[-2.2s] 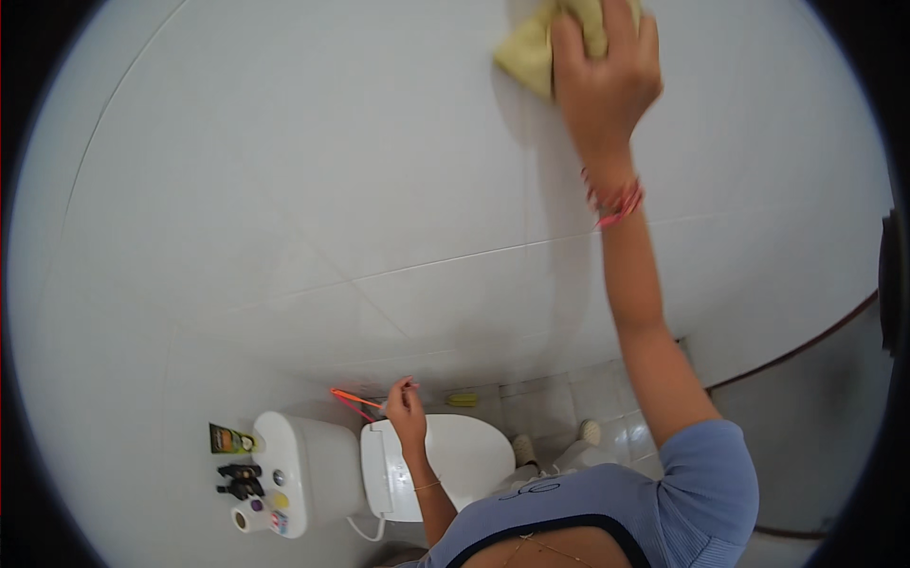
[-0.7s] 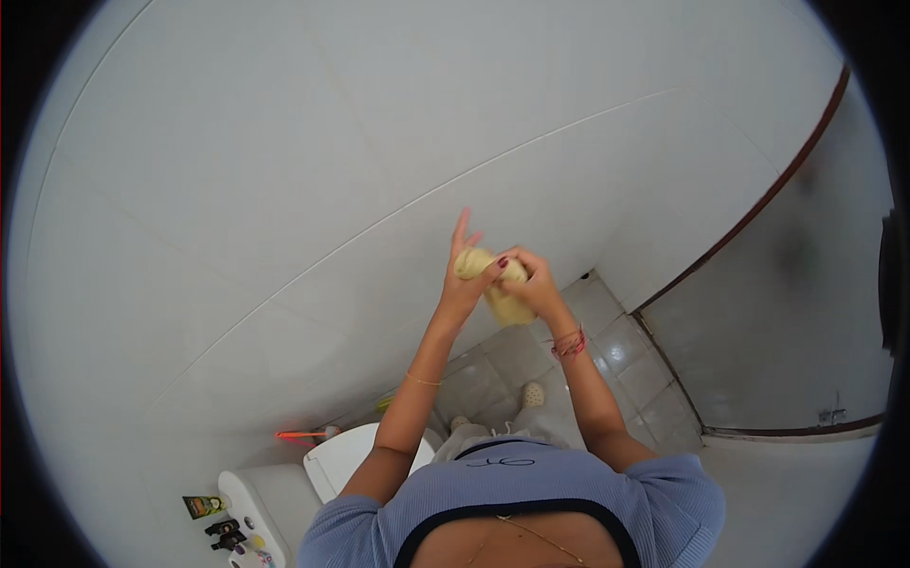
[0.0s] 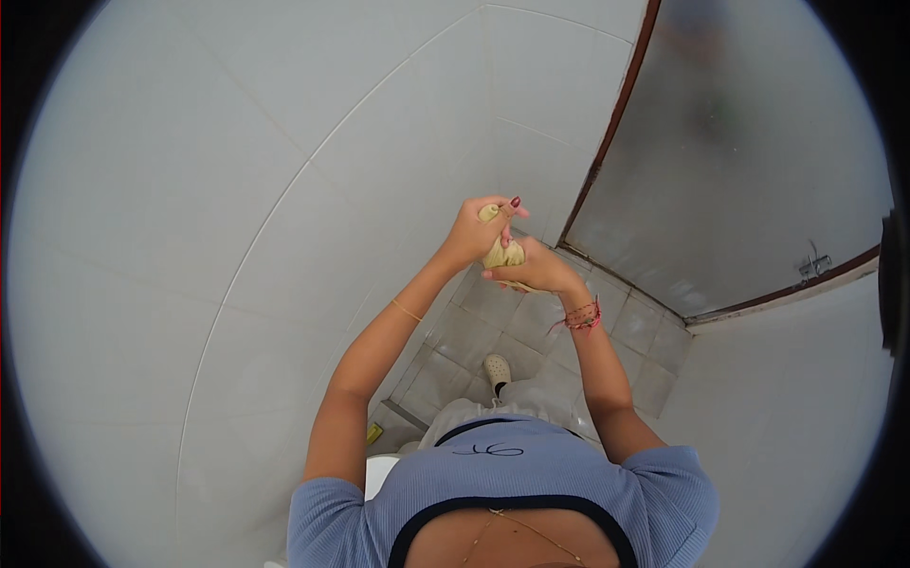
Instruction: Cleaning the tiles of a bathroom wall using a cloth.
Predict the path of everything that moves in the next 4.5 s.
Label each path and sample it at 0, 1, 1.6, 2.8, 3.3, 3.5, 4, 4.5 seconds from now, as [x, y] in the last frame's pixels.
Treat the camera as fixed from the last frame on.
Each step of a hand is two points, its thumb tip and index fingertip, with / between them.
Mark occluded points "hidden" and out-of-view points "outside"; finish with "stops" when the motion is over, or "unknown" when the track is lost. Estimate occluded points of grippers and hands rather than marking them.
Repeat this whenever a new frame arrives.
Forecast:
yellow cleaning cloth: [502, 247] hidden [539, 211] [390, 258] [228, 132] [140, 239] [119, 180] [88, 307]
left hand: [514, 199]/[521, 208] [530, 203]/[524, 221] [524, 179]/[515, 180] [338, 252]/[336, 233] [216, 334]/[200, 316] [195, 371]/[176, 358] [188, 386]/[161, 397] [207, 446]/[194, 452]
right hand: [487, 274]/[485, 265] [506, 260]/[520, 258] [523, 226]/[539, 216] [418, 246]/[386, 241] [231, 174]/[226, 127] [163, 276]/[129, 259] [121, 226]/[112, 182] [115, 335]/[87, 316]

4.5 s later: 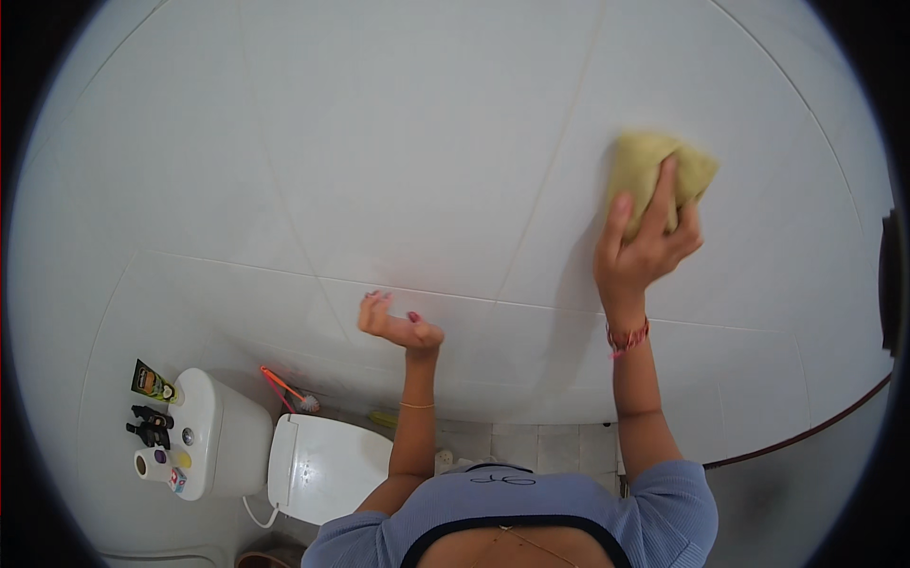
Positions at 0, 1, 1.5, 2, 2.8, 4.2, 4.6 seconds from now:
yellow cleaning cloth: [657, 173] [575, 235] [835, 192] [810, 182] [809, 193] [800, 276] [686, 360]
left hand: [410, 315]/[387, 297] [474, 309]/[467, 294] [468, 304]/[471, 291] [517, 303]/[523, 283] [539, 302]/[554, 289] [682, 352]/[690, 344] [645, 399]/[652, 391]
right hand: [608, 202]/[645, 168] [549, 257]/[545, 237] [821, 181]/[842, 177] [793, 191]/[818, 177] [796, 189]/[818, 189] [806, 274]/[807, 262] [685, 368]/[684, 361]

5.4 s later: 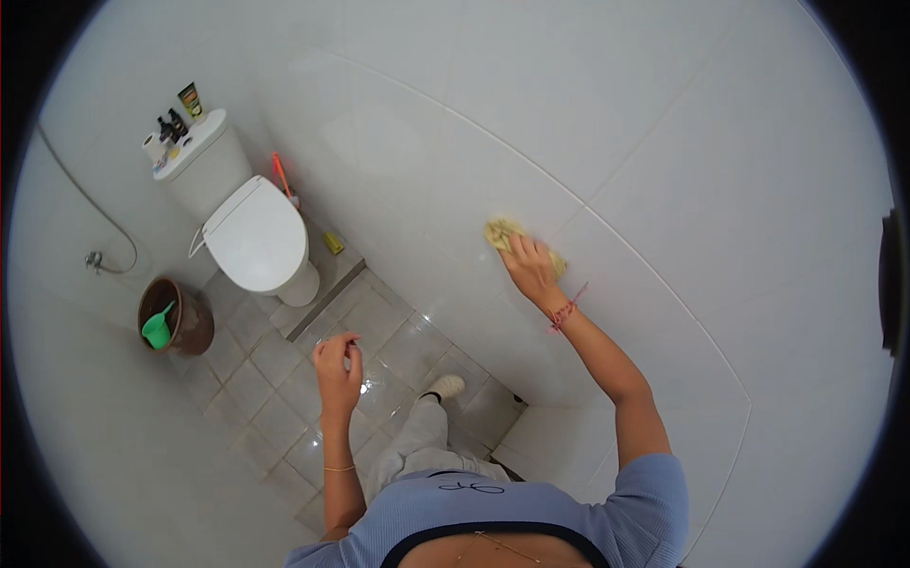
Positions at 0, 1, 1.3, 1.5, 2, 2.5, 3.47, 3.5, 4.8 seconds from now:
yellow cleaning cloth: [512, 240] [344, 89] [403, 161] [450, 111] outside outside outside outside [289, 90]
left hand: [352, 348]/[357, 340] [268, 202]/[270, 194] [254, 211]/[255, 204] [245, 215]/[246, 207] [235, 190]/[235, 181] [236, 159]/[237, 151] [222, 151]/[224, 144] [222, 153]/[224, 146] [215, 176]/[217, 170]
right hand: [513, 249]/[510, 243] [345, 101]/[344, 99] [402, 171]/[400, 166] [452, 129]/[441, 102] outside outside outside outside [287, 100]/[288, 96]

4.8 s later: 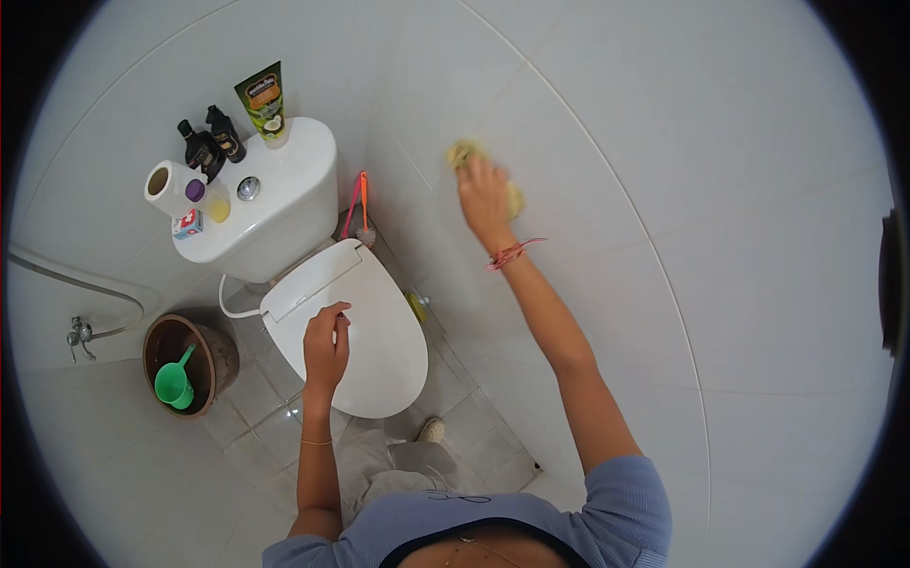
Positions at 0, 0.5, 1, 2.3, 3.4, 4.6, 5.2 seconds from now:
yellow cleaning cloth: [475, 165] [648, 343] [585, 380] [735, 477] [700, 509] [644, 506] [686, 532]
left hand: [341, 319]/[346, 307] [438, 294]/[448, 286] [536, 368]/[549, 365] [645, 435]/[654, 436] [657, 474]/[661, 478] [662, 502]/[664, 508] [664, 517]/[666, 522]
right hand: [469, 185]/[470, 175] [645, 365]/[645, 352] [577, 385]/[578, 384] [720, 471]/[734, 487] [695, 502]/[705, 512] [652, 511]/[649, 507] [686, 529]/[691, 535]

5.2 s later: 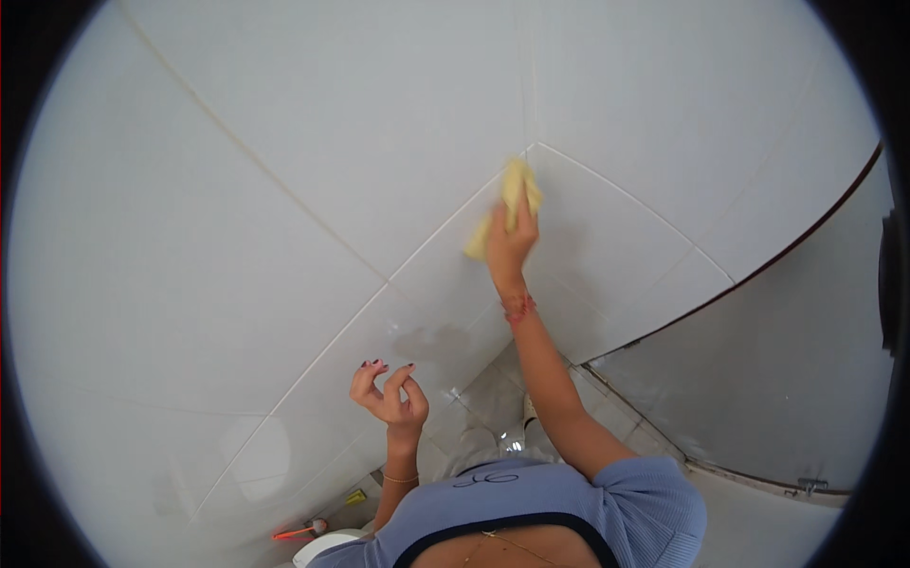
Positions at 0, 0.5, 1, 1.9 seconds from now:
yellow cleaning cloth: [509, 199] [499, 183] [220, 225] [605, 122]
left hand: [395, 376]/[407, 366] [404, 372]/[416, 363] [400, 351]/[417, 345] [433, 324]/[434, 318]
right hand: [500, 206]/[519, 178] [517, 155]/[506, 156] [273, 250]/[214, 219] [570, 164]/[594, 119]

